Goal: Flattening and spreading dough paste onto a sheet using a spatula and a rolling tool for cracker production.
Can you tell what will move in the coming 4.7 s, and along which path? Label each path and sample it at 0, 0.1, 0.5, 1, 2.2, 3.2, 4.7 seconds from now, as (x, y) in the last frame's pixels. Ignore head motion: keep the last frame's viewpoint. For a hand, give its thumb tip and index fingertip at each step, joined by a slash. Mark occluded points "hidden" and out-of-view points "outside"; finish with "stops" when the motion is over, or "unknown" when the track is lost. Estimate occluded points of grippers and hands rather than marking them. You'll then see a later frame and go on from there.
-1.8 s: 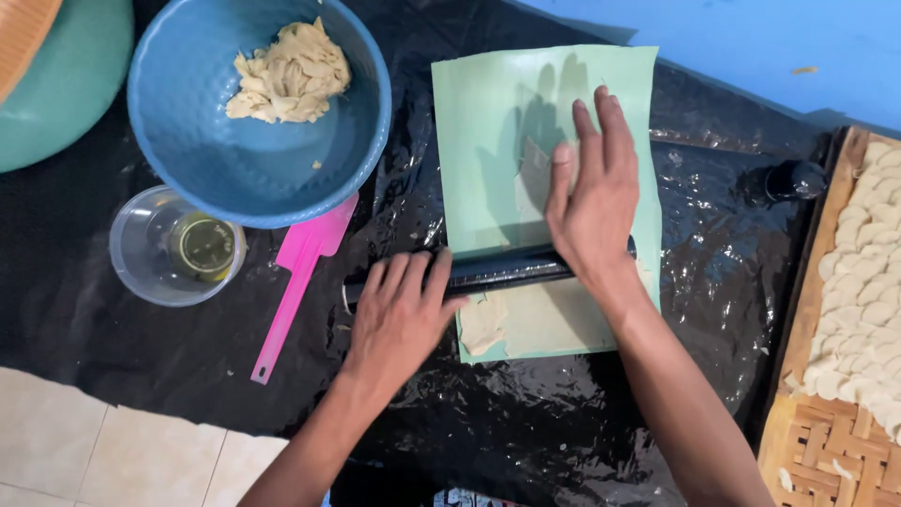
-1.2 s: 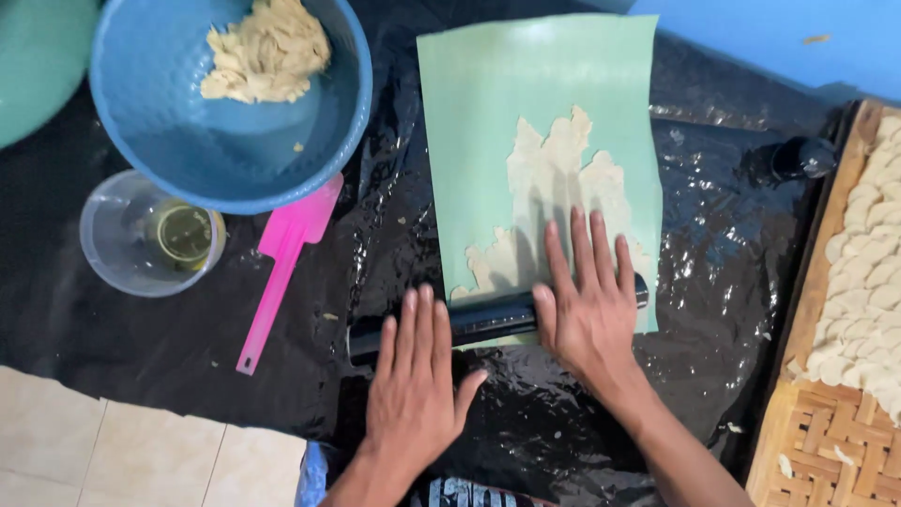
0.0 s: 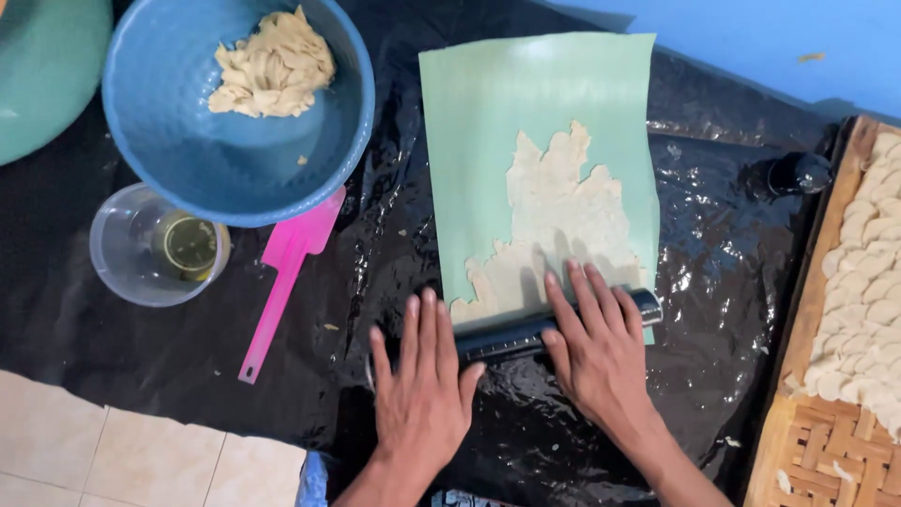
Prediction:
black rolling pin: (514, 338) (513, 321) (517, 341) (527, 379) (515, 304) (465, 258) (334, 300)
pink spatula: (289, 270) (289, 270) (289, 270) (289, 270) (289, 270) (289, 270) (223, 263)
light green sheet with flattened dough: (542, 194) (542, 194) (542, 194) (542, 194) (542, 194) (553, 228) (561, 257)
left hand: (479, 363)/(437, 307) (479, 331)/(433, 273) (477, 377)/(446, 326) (462, 416)/(456, 382) (487, 318)/(445, 264) (431, 306)/(399, 261) (222, 289)/(214, 299)
right hand: (548, 327)/(553, 274) (543, 294)/(548, 243) (555, 344)/(573, 294) (572, 397)/(585, 360) (537, 292)/(545, 237) (556, 93)/(542, 47) (374, 69)/(388, 14)

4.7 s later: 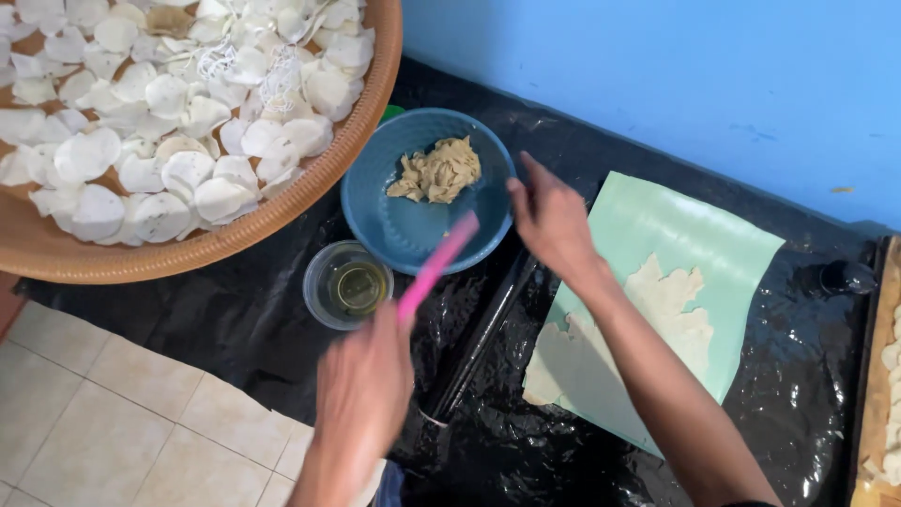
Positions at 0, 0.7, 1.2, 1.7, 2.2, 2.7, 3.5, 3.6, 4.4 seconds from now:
pink spatula: (411, 300) (431, 222) (428, 223) (423, 212) (468, 302) (508, 376) (548, 389) (560, 389) (544, 371)
light green sheet with flattened dough: (650, 310) (650, 310) (650, 310) (650, 310) (650, 310) (650, 321) (666, 326) stops
left hand: (406, 319)/(392, 329) (428, 239)/(421, 242) (440, 211)/(427, 246) (437, 195)/(423, 225) (468, 302)/(458, 333) (512, 387)/(506, 397) (550, 415)/(565, 373) (552, 406)/(556, 370) (524, 383)/(566, 353)
right hand: (514, 184)/(525, 153) (494, 197)/(508, 163) (487, 199)/(498, 159) (493, 188)/(503, 155) (640, 229)/(646, 204) (765, 233)/(770, 251) (758, 225)/(769, 236) stops

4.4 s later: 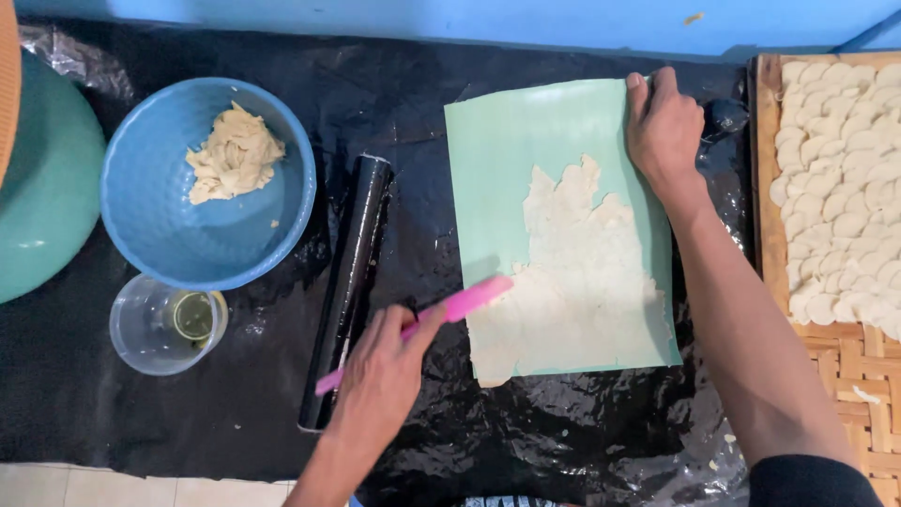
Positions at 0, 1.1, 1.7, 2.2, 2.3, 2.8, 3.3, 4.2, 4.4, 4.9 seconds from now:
black rolling pin: (345, 293) (351, 303) (507, 308) (497, 300) (501, 295) (504, 279) (515, 329) (510, 270) (514, 300) (527, 297)
pink spatula: (422, 327) (384, 267) stops
light green sheet with flattened dough: (563, 230) (582, 236) (586, 243) stops
left hand: (405, 346)/(440, 300) (380, 319)/(332, 281) (485, 346)/(508, 293) (514, 332)/(488, 277) (517, 310)/(487, 258) (504, 279)/(477, 240) (504, 365)/(491, 319) (493, 251)/(452, 191) (502, 295)/(467, 235) (497, 348)/(484, 299)
right hand: (635, 79)/(652, 91) (652, 85)/(673, 96) (624, 283)/(633, 224) (545, 307)/(558, 249) (542, 288)/(558, 228) (563, 166)/(592, 117) (553, 325)/(567, 269) (529, 221)/(550, 164) (524, 251)/(536, 195) (569, 291)/(575, 258)

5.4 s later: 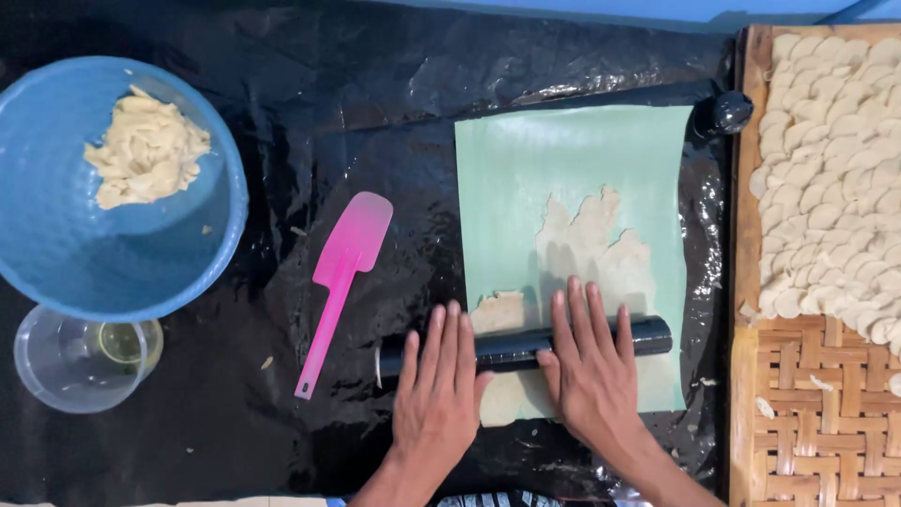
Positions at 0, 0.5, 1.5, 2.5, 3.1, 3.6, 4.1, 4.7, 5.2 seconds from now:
black rolling pin: (524, 349) (516, 309) (534, 330) (523, 236) (550, 256) (536, 280) (533, 294) (539, 206) (537, 163)
left hand: (489, 375)/(461, 319) (487, 248)/(436, 183) (484, 366)/(478, 323) (484, 157)/(452, 100) (501, 295)/(497, 242) (506, 276)/(473, 217) (503, 319)/(474, 260) (524, 123)/(477, 47) (500, 196)/(504, 142)
right hand: (545, 348)/(563, 293) (524, 229)/(548, 168) (565, 346)/(576, 309) (565, 133)/(597, 74) (579, 238)/(588, 182) (547, 262)/(568, 204) (537, 307)/(566, 252) (567, 116)/(600, 51) (634, 50)/(618, 25)

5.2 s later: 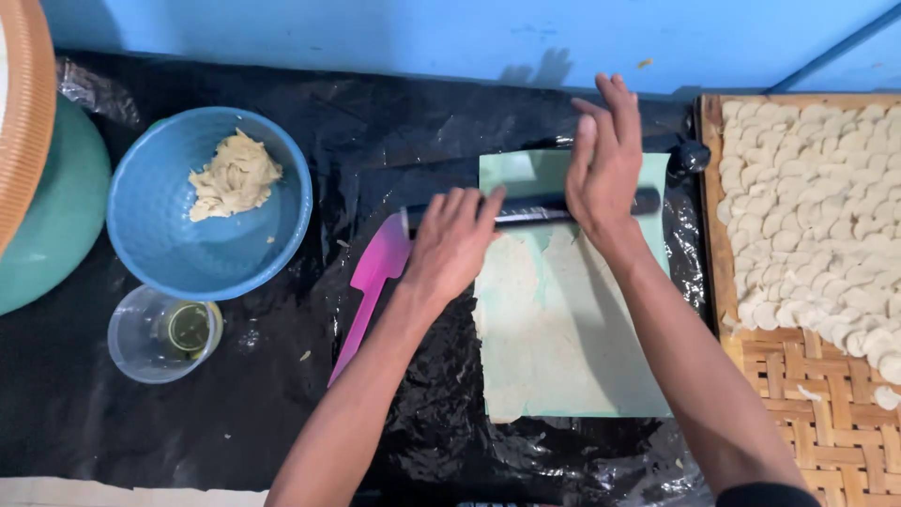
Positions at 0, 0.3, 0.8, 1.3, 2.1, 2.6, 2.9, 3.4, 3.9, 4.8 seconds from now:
black rolling pin: (531, 211) (402, 189) (375, 232) (382, 238) stops
pink spatula: (372, 290) (372, 290) (372, 290) (388, 327) (448, 386) (452, 374) (447, 372) (453, 351) (432, 378) (440, 373)
left hand: (498, 236)/(499, 193) (400, 231)/(373, 188) (372, 307)/(347, 281) (407, 345)/(381, 333) (457, 397)/(443, 409) (462, 392)/(449, 398) (455, 386)/(443, 395) (465, 360)/(452, 368) (437, 381)/(431, 393) (441, 362)/(446, 396)
right hand: (590, 119)/(578, 103) (556, 167)/(558, 140) (547, 178)/(543, 150) (533, 182)/(535, 157) stops

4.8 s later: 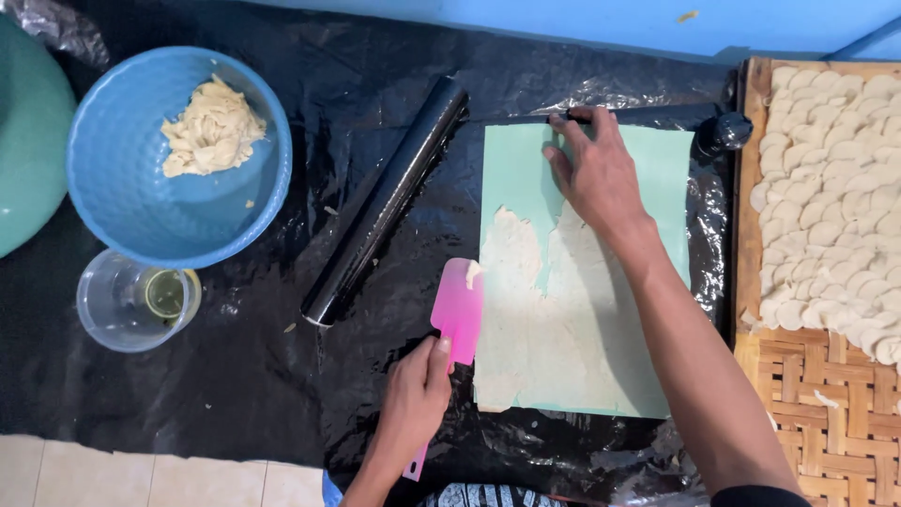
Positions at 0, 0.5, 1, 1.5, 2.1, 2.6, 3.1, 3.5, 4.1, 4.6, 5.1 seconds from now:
pink spatula: (445, 359) (489, 328) (416, 304) (179, 259) (148, 231) (219, 196) (185, 193) (216, 195) (211, 216) (300, 286) (465, 331)
left hand: (444, 340)/(447, 375) (488, 359)/(499, 306) (438, 324)/(424, 273) (180, 254)/(174, 229) (161, 215)/(170, 201) (236, 182)/(239, 191) (199, 176)/(201, 189) (221, 183)/(227, 194) (240, 183)/(221, 225) (318, 261)/(317, 306) (487, 323)/(471, 334)
right hand: (551, 150)/(556, 117) (553, 149)/(561, 119) (553, 148)/(560, 115) (556, 153)/(560, 117) (288, 203)/(314, 132) (285, 203)/(316, 132) (284, 197)/(318, 130) (282, 197)/(317, 131) (291, 187)/(305, 131) (484, 186)/(473, 152) (702, 299)/(697, 275)

